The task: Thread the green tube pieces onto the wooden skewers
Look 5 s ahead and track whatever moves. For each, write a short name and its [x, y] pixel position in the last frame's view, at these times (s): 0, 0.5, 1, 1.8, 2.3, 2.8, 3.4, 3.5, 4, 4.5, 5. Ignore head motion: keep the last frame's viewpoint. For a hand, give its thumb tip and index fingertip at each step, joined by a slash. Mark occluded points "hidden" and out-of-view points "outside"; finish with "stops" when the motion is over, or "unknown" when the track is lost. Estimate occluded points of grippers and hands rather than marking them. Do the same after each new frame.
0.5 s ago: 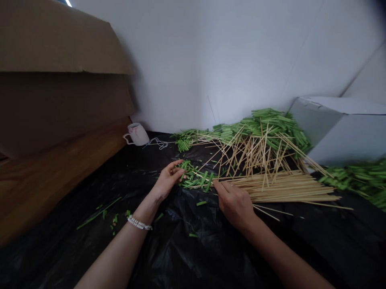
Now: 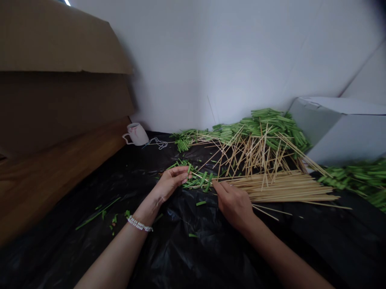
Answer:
short green tube piece: [189, 169] [191, 170] [191, 171] [192, 171] [193, 174] [193, 176] [199, 181] stops
left hand: [190, 175]/[189, 169] [191, 175]/[190, 170] [191, 175]/[191, 170] [192, 175]/[191, 174] [193, 176]/[192, 176] [194, 174]/[193, 173] [202, 182]/[199, 181] [201, 180]/[200, 180] [169, 171]/[172, 169] [169, 174]/[170, 174] [170, 175]/[171, 175]

